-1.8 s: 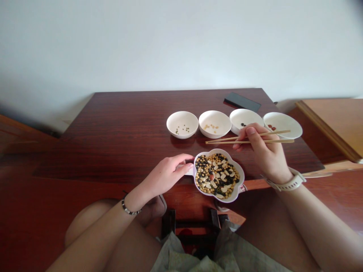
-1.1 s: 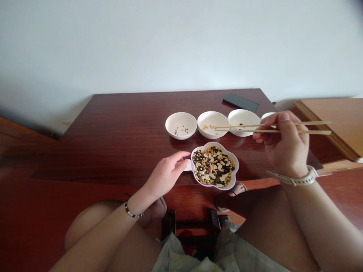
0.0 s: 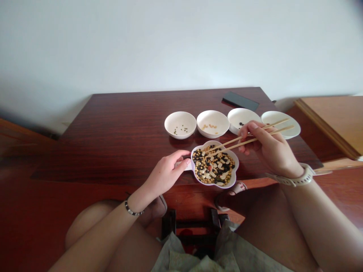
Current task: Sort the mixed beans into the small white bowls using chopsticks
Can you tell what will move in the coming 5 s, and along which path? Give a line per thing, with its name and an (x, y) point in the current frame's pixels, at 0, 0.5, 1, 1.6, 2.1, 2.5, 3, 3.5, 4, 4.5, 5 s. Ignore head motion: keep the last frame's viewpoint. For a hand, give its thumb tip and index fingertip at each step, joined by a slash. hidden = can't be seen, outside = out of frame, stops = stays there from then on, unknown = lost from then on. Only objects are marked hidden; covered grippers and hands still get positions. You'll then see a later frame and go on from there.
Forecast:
pair of wooden chopsticks: (249, 138) (250, 137) (249, 137) (249, 137) (250, 136) (261, 129) (267, 126) (251, 135) stops
right hand: (249, 124)/(243, 138) (252, 123)/(245, 137) (248, 124)/(242, 138) (247, 124)/(244, 137) (253, 121)/(248, 134) (269, 114)/(263, 125) (274, 112)/(266, 122) (254, 121)/(248, 134) (248, 124)/(243, 137) stops

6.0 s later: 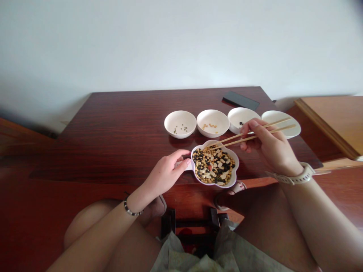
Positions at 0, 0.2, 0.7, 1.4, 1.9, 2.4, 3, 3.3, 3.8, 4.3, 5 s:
pair of wooden chopsticks: (250, 135) (249, 136) (250, 135) (250, 135) (250, 136) (251, 135) (252, 135) (253, 135) (266, 127) (267, 130) (261, 134)
right hand: (251, 122)/(244, 135) (251, 122)/(244, 136) (251, 122)/(245, 135) (251, 123)/(245, 137) (251, 122)/(245, 136) (250, 123)/(245, 135) (251, 123)/(245, 135) (251, 123)/(246, 135) (274, 112)/(268, 125) (275, 112)/(264, 127) (260, 119)/(252, 135)

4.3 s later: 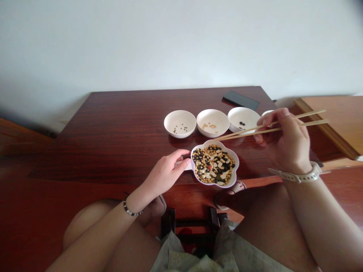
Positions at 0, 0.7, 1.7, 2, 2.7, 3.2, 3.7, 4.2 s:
pair of wooden chopsticks: (269, 128) (263, 133) (258, 136) (257, 137) (254, 138) (252, 138) stops
right hand: (278, 111)/(267, 126) (262, 118)/(254, 134) (256, 123)/(245, 139) (255, 125)/(242, 141) (255, 123)/(242, 139) (255, 122)/(242, 139) (253, 122)/(241, 140) (253, 120)/(241, 137)

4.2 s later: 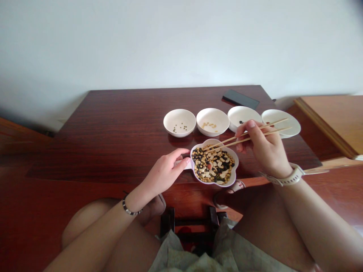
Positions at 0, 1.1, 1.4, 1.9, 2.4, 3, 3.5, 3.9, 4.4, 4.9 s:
pair of wooden chopsticks: (246, 137) (246, 135) (243, 136) (239, 138) (234, 140) stops
right hand: (249, 120)/(238, 137) (249, 119)/(242, 132) (247, 120)/(240, 133) (242, 121)/(236, 135) (237, 125)/(233, 136) (238, 124)/(234, 134) (236, 126)/(232, 137) stops

